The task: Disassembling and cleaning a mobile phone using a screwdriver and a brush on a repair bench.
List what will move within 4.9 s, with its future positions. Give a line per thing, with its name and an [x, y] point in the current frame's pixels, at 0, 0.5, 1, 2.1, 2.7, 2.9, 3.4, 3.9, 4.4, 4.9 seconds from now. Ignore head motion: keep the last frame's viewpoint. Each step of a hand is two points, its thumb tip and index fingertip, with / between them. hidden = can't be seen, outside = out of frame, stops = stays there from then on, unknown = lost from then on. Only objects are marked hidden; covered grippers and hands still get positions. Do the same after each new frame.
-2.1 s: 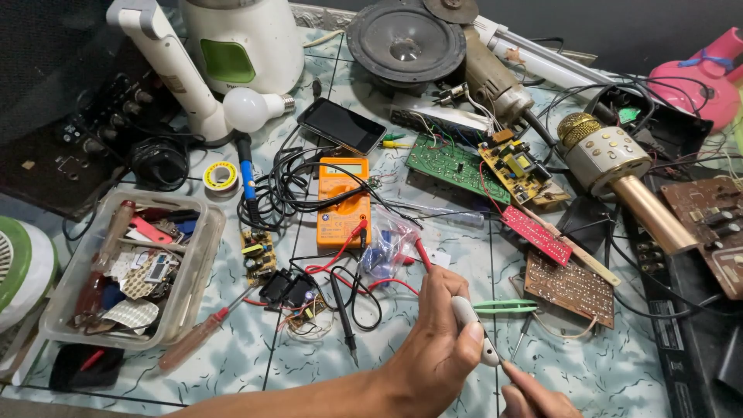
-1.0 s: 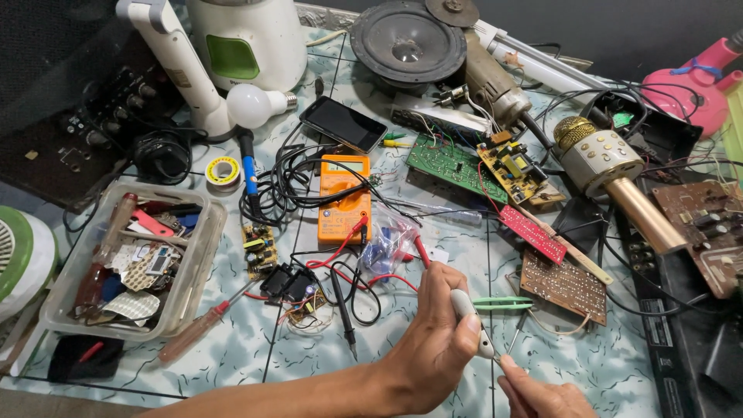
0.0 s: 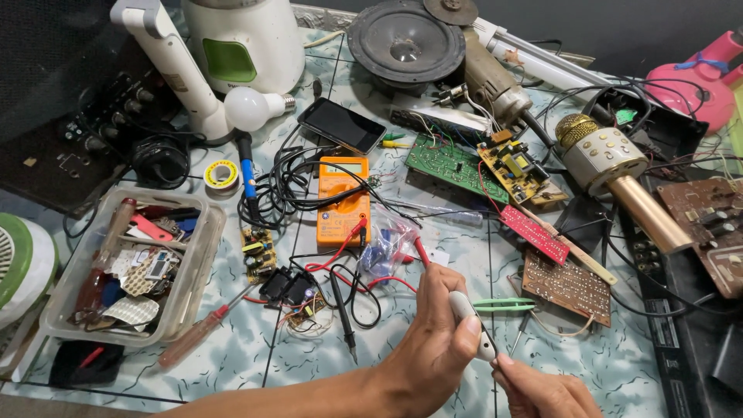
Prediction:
black phone body: [477, 325] [486, 320] [468, 305] [467, 304] [459, 299] stops
white phone back cover: [471, 326] [480, 322] [461, 307] [460, 306] [452, 300] stops
small gray-handled screwdriver: [503, 366] [519, 385] [493, 378] [500, 389] [495, 384] [495, 390] [492, 386] [494, 388] [494, 389] [503, 389]
left hand: [471, 319]/[465, 307] [507, 345]/[495, 283] [491, 311]/[479, 268] [488, 310]/[475, 270] [482, 299]/[465, 265] [480, 297]/[465, 265] [472, 285]/[457, 261] stops
right hand: [508, 367]/[505, 353] [501, 366]/[496, 345] [478, 364]/[472, 338] [480, 349]/[475, 338] stops

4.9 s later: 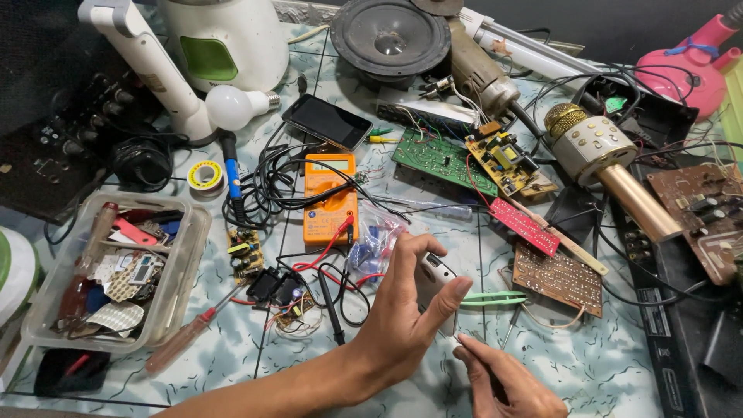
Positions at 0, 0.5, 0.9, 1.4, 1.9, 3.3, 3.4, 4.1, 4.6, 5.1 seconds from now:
black phone body: [440, 291] [446, 293] [441, 281] [436, 277] [429, 272] [442, 274] [442, 274] [443, 273] [453, 289] [467, 306]
white phone back cover: [434, 291] [441, 293] [436, 279] [431, 276] [423, 272] [435, 276] [435, 277] [438, 275] [446, 291] [456, 308]
small gray-handled screwdriver: [493, 383] [485, 383] [496, 371] [495, 372] [493, 369] [504, 376] [504, 376] [495, 370] [515, 366] [496, 344]
left hand: [461, 283]/[444, 256] [473, 302]/[450, 253] [464, 286]/[440, 226] [461, 276]/[437, 225] [443, 255]/[417, 215] [424, 242]/[417, 225] [425, 242]/[418, 225] [421, 239]/[412, 228] [442, 259]/[428, 231] [472, 296]/[452, 231]
right hand: [466, 347]/[460, 335] [487, 346]/[463, 328] [467, 340]/[460, 328] [463, 336]/[462, 324] [465, 334]/[461, 321] [472, 344]/[465, 333] [470, 344]/[466, 333] [479, 340]/[471, 325] [497, 341]/[488, 330] [489, 342]/[473, 330]

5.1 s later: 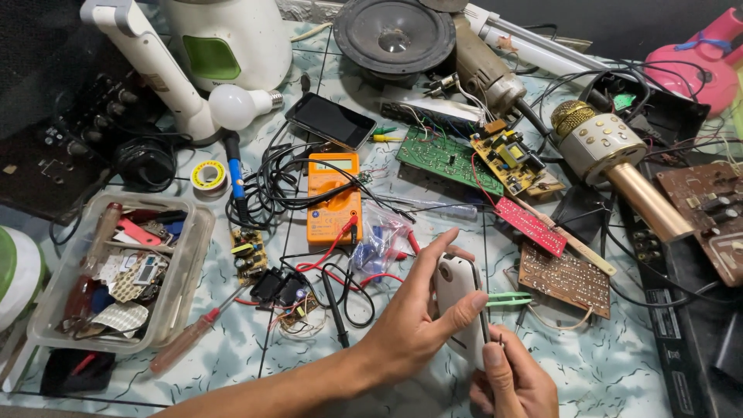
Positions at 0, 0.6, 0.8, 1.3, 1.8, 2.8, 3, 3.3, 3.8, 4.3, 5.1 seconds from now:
black phone body: [472, 308] [470, 325] [471, 330] [497, 338] [512, 340] [520, 333] [516, 296] [445, 236] [457, 252] [453, 247] [445, 242]
white phone back cover: [461, 310] [465, 324] [466, 328] [461, 338] [453, 308] [447, 307] stops
blue phone battery: hidden hidden hidden [494, 346] [509, 348] [518, 343] [513, 308] [446, 249] [457, 263] [454, 256] [446, 250]
small gray-handled screwdriver: [502, 346] hidden hidden hidden hidden hidden hidden hidden [520, 191] [533, 208] [512, 237]
left hand: [478, 298]/[457, 232] [491, 342]/[463, 244] [490, 349]/[468, 245] [477, 343]/[477, 248] [458, 271]/[471, 267] [463, 291]/[459, 231] [463, 285]/[459, 222] [444, 260]/[445, 242] [456, 265]/[463, 256] [453, 258]/[463, 240] [418, 230]/[464, 238]
right hand: [494, 344]/[478, 332] [489, 348]/[465, 359] [492, 351]/[463, 370] [486, 350]/[475, 324] [523, 348]/[508, 323] [537, 339]/[520, 311] [532, 303]/[509, 270] [463, 239]/[441, 225] [539, 206]/[507, 177] [518, 212]/[523, 194] [486, 240]/[488, 224]

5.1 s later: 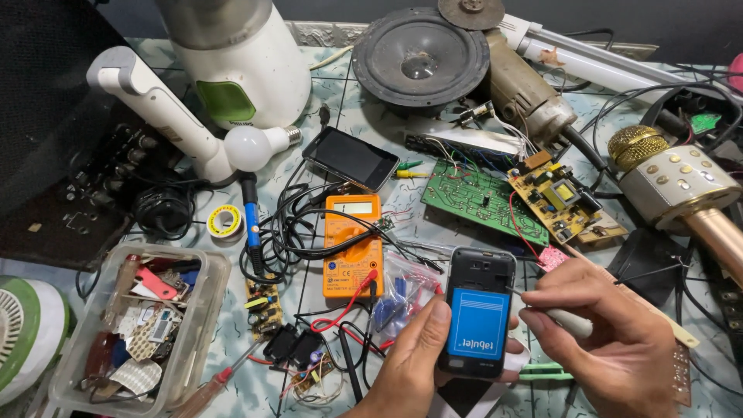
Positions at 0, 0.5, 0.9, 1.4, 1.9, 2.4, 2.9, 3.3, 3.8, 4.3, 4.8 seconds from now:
black phone body: [477, 313] [480, 317] [481, 318] [482, 321] [484, 326] [482, 326] [478, 328] [471, 337] [464, 341] [460, 329] [451, 325]
blue phone battery: [478, 324] [479, 329] [480, 332] [479, 334] [481, 340] [479, 340] [475, 342] [471, 356] [467, 359] [464, 355] [487, 325]
small gray-handled screwdriver: [562, 318] [542, 301] [544, 305] [546, 315] [542, 311] [538, 310] [537, 304] [523, 314] [523, 321] [509, 332] [541, 319]
left hand: [444, 302]/[501, 305] [444, 307]/[498, 309] [444, 306]/[499, 311] [450, 313]/[490, 302] [454, 317]/[494, 305] [453, 315]/[489, 305] [445, 314]/[469, 299] [459, 317]/[489, 313] [466, 324]/[484, 322] [461, 326]/[473, 289] [444, 305]/[469, 290]
right hand: [527, 317]/[530, 298] [517, 310]/[527, 295] [518, 314]/[530, 300] [514, 319]/[525, 310] [518, 315]/[523, 307] [513, 308]/[519, 305] [517, 310]/[517, 306] [506, 323]/[505, 315] [509, 333]/[504, 319] [499, 343]/[480, 327] [515, 312]/[512, 308]

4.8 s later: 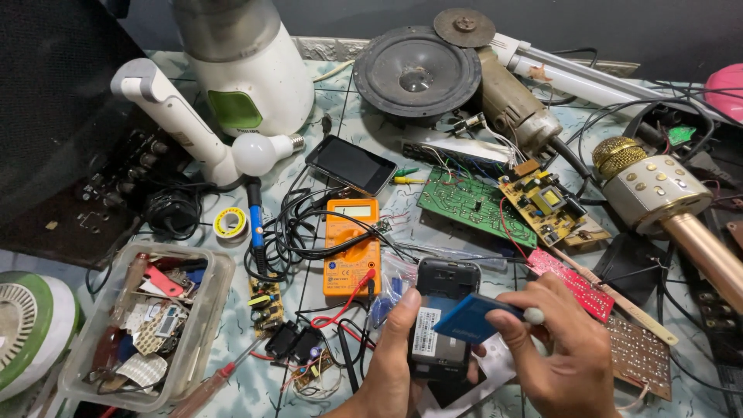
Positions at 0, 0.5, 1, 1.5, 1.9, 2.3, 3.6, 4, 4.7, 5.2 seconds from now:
black phone body: [443, 320] [450, 323] [454, 328] [462, 334] [452, 329] [427, 310] [431, 314] stops
blue phone battery: [476, 319] [505, 300] [513, 308] [513, 309] [502, 312] [488, 315] [493, 314] [511, 301] [513, 309] [503, 314]
small gray-handled screwdriver: [526, 313] [560, 289] [569, 288] [572, 289] [561, 293] [541, 300] [542, 288] [574, 286] [567, 285] [554, 287]
left hand: [436, 301]/[461, 289] [447, 313]/[461, 289] [456, 332]/[464, 294] [453, 354]/[483, 302] [464, 326]/[472, 300] [464, 321]/[449, 288] [458, 315]/[451, 297] [433, 306]/[444, 289] [448, 306]/[452, 301] [464, 319]/[454, 305]
right hand: [501, 307]/[500, 304] [531, 287]/[525, 302] [547, 278]/[533, 307] [548, 279]/[536, 310] [535, 282]/[526, 306] [492, 309]/[496, 309] [508, 289]/[509, 318] [541, 274]/[538, 305] [539, 273]/[539, 311] [529, 279]/[528, 316]

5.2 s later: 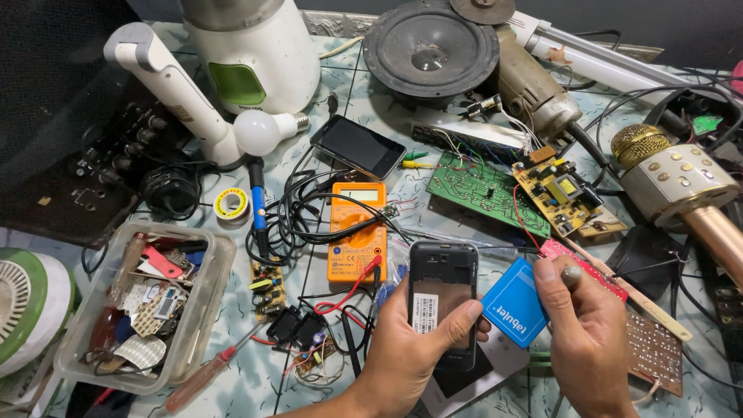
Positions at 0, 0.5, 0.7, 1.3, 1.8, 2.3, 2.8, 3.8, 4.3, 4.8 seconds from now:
black phone body: [442, 304] [441, 304] [443, 307] [444, 309] [441, 306] [444, 307] [446, 307] [451, 311] [460, 324] [457, 320]
blue phone battery: [517, 303] [529, 293] [534, 289] [496, 344] [487, 354] stops
small gray-handled screwdriver: [570, 276] [588, 272] [596, 269] [508, 302] [503, 307] [499, 315] [502, 316] [507, 349] [502, 326] [505, 326]
left hand: [477, 307]/[465, 292] [432, 281]/[468, 290] [432, 276]/[472, 295] [438, 280]/[467, 286] [434, 277]/[464, 290] [435, 279]/[468, 290] [425, 277]/[478, 303] [399, 285]/[470, 288] [412, 294]/[472, 289] [413, 293]/[472, 279]
right hand: [545, 267]/[541, 306] [559, 258]/[564, 304] [570, 254]/[579, 307] [494, 301]/[507, 320] [491, 307]/[511, 323] [492, 313]/[507, 324] [497, 312]/[504, 317] [495, 347]/[503, 345] [481, 332]/[489, 297] [491, 330]/[492, 297]

